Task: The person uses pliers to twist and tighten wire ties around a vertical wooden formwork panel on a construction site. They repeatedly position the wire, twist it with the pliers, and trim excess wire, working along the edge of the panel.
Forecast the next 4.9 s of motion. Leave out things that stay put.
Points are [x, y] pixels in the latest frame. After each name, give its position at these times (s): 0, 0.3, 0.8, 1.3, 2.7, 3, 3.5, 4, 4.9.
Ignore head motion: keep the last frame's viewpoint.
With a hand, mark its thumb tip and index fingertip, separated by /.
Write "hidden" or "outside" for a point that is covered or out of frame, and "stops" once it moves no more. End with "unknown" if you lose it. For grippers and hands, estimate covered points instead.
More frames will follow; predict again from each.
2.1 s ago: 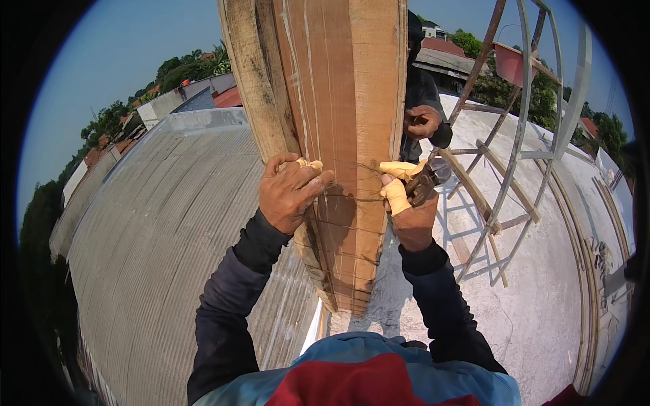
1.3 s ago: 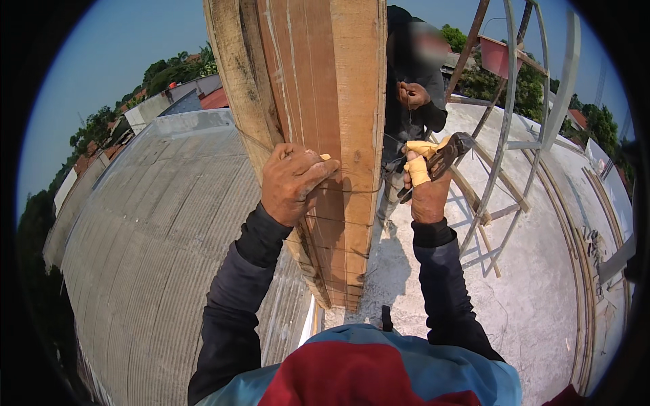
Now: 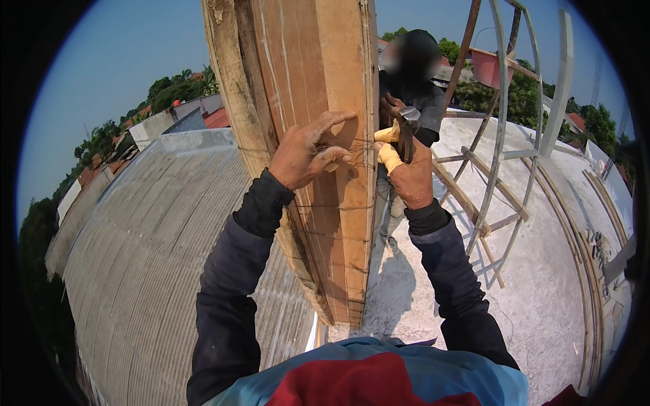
dark steel pincer pliers: [407, 134] [404, 134] [383, 155] [383, 154] [355, 149] [336, 162] [367, 68] [424, 258] [398, 313]
thin metal tie wire: [357, 148] [365, 143] [361, 149] [363, 150] [310, 150] [308, 146] [291, 148] [378, 140] [359, 144]
left hand: [347, 157]/[350, 115] [352, 155]/[358, 137] [352, 155]/[355, 144] [351, 158]/[354, 146] [363, 176]/[356, 163] [395, 169]/[386, 159] [341, 168]/[345, 141] [357, 146]/[358, 136] [353, 152]/[335, 152]
right hand: [377, 144]/[379, 137] [379, 146]/[380, 137] [365, 167]/[370, 142] [371, 171]/[376, 145] [383, 146]/[375, 129] [349, 144]/[347, 136] [396, 95]/[388, 75] [400, 262]/[396, 257] [386, 314]/[379, 315]

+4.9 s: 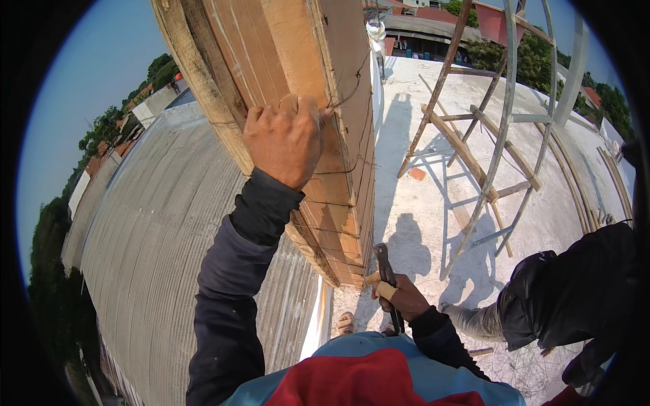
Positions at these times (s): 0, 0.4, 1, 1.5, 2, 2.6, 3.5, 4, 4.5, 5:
dark steel pincer pliers: [388, 284] [383, 287] [402, 267] [383, 293] [372, 300] [365, 302] [369, 298] [357, 292] [362, 298] [363, 299]
thin metal tie wire: [335, 105] [308, 103] stops
left hand: [325, 114]/[302, 116] [330, 154]/[296, 143] [281, 202]/[285, 197] [261, 150]/[268, 160] [269, 151]/[270, 164] [256, 147]/[257, 160] [250, 161]/[246, 155] [258, 161]/[258, 151] [258, 159]/[256, 155] [225, 133]/[213, 121]
right hand: [375, 285]/[369, 285] [373, 285]/[366, 282] [389, 268]/[384, 257] [373, 295]/[373, 286] [366, 301]/[364, 296] [358, 301]/[358, 294] [359, 300]/[362, 292] [349, 295]/[349, 295] [353, 301]/[355, 293] [350, 299]/[354, 290]

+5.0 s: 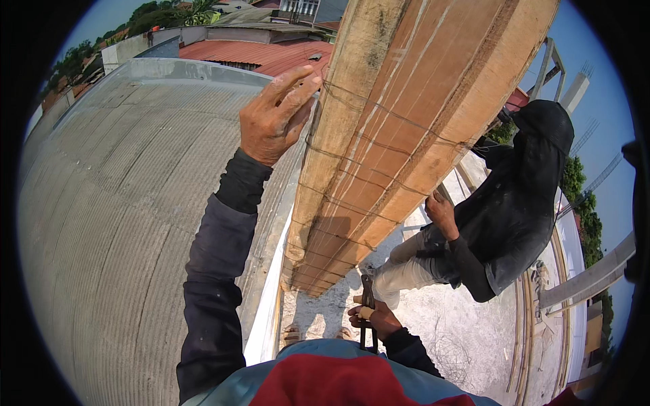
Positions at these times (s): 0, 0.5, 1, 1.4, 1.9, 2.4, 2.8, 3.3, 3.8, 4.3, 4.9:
dark steel pincer pliers: [368, 310] [375, 307] [377, 305] [384, 308] [400, 297] [458, 239] [471, 228] [487, 227] [506, 248] [494, 240] [483, 228]
thin metal tie wire: [418, 127] [418, 127] [418, 127] [418, 127] [418, 127] [418, 127] [418, 127] [418, 127] [445, 139] [440, 136] [438, 135]
left hand: [308, 102]/[316, 82] [310, 78]/[317, 67] [390, 204]/[407, 201] [407, 191]/[414, 191] [416, 201]/[419, 201] [435, 152]/[444, 126] [438, 148]/[454, 140] [445, 156]/[450, 159] [451, 145]/[469, 142] [459, 139]/[459, 152] [449, 167]/[454, 167]
right hand: [358, 309]/[355, 301] [367, 305]/[363, 299] [371, 303]/[365, 299] [380, 308]/[372, 302] [396, 304]/[392, 300] [462, 258]/[449, 249] [471, 246]/[460, 236] [489, 247]/[479, 231] [506, 270]/[496, 253] [492, 259]/[484, 248] [482, 251]/[475, 235]

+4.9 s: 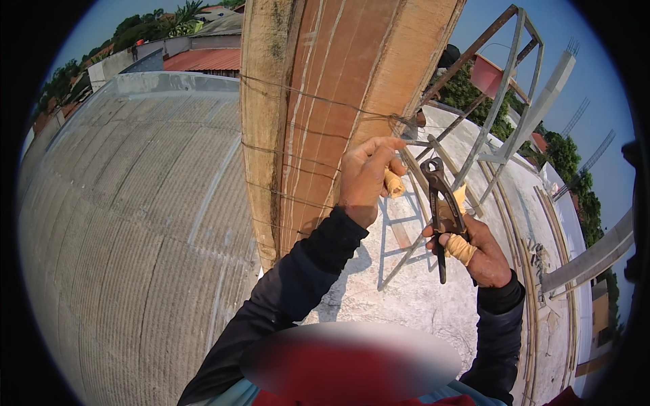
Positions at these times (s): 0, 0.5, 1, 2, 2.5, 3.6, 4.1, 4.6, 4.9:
dark steel pincer pliers: [442, 211] [432, 213] [417, 207] [427, 196] [423, 199] [427, 204] [437, 186] [439, 177] [440, 172]
left hand: [390, 146]/[401, 147] [369, 157]/[385, 151] [332, 149]/[353, 150] [328, 154]/[329, 181] [310, 154]/[321, 188] [283, 196]/[289, 178] [344, 190]/[353, 178] [423, 158]/[436, 171] [422, 156]/[435, 168]
right hand: [441, 237]/[435, 220] [431, 238]/[424, 219] [417, 233]/[411, 216] [426, 222]/[424, 204] [425, 225]/[421, 203] [430, 228]/[424, 214] [442, 209]/[436, 187] [442, 195]/[439, 184] [447, 190]/[445, 176]

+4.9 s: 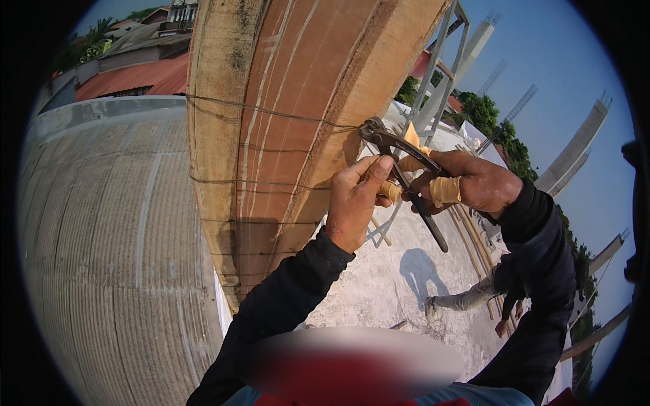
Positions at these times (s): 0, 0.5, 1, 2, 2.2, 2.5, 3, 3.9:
dark steel pincer pliers: [404, 171] [408, 174] [388, 204] [364, 192] [360, 190] [386, 207] [402, 178] [402, 182]
thin metal tie wire: [335, 125] [338, 125] [339, 128] [351, 137] [353, 139] [357, 142] [350, 123] [340, 124]
left hand: [388, 159]/[396, 165] [388, 160]/[397, 168] [355, 168]/[392, 166] [419, 201]/[421, 184] [361, 197]/[367, 174] [363, 214]/[390, 196] [405, 190]/[415, 171] [317, 131]/[335, 110]
right hand: [420, 189]/[407, 172] [419, 185]/[407, 178] [397, 205]/[375, 200] [370, 218]/[371, 205] [374, 226]/[376, 220] [416, 229]/[393, 251] [423, 228]/[439, 215] [419, 223]/[435, 220]

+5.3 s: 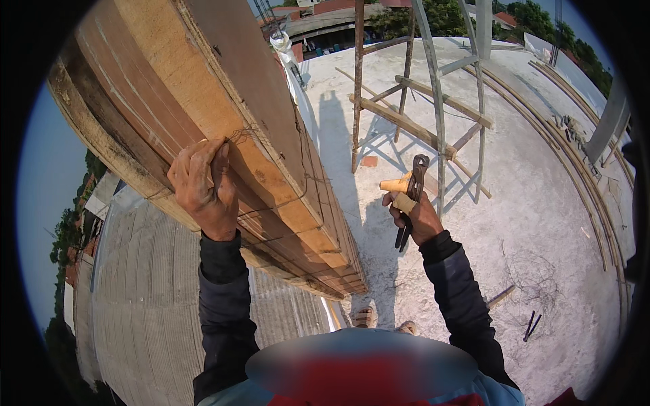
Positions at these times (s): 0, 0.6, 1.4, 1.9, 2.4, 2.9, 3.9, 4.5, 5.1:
dark steel pincer pliers: [411, 200] [332, 147] [396, 122] [333, 137] [306, 129] [288, 104] [302, 111] [279, 97] [292, 113]
thin metal tie wire: [237, 135] [242, 143] [246, 131] [243, 118] [250, 124] [256, 129] [257, 127] [250, 126] [251, 119]
left hand: [225, 150]/[219, 140] [227, 162]/[223, 144] [228, 148]/[223, 138] [225, 135]/[217, 126] [236, 149]/[227, 126] [250, 149]/[240, 129] [254, 136]/[246, 126] [246, 141]/[237, 134] [235, 122]/[227, 114]
right hand: [394, 193]/[385, 189] [315, 144]/[311, 138] [369, 118]/[368, 123] [300, 130]/[301, 130] [265, 134]/[278, 139] [261, 134]/[272, 139] [263, 141]/[269, 117] [274, 130]/[272, 116] [274, 134]/[274, 126]

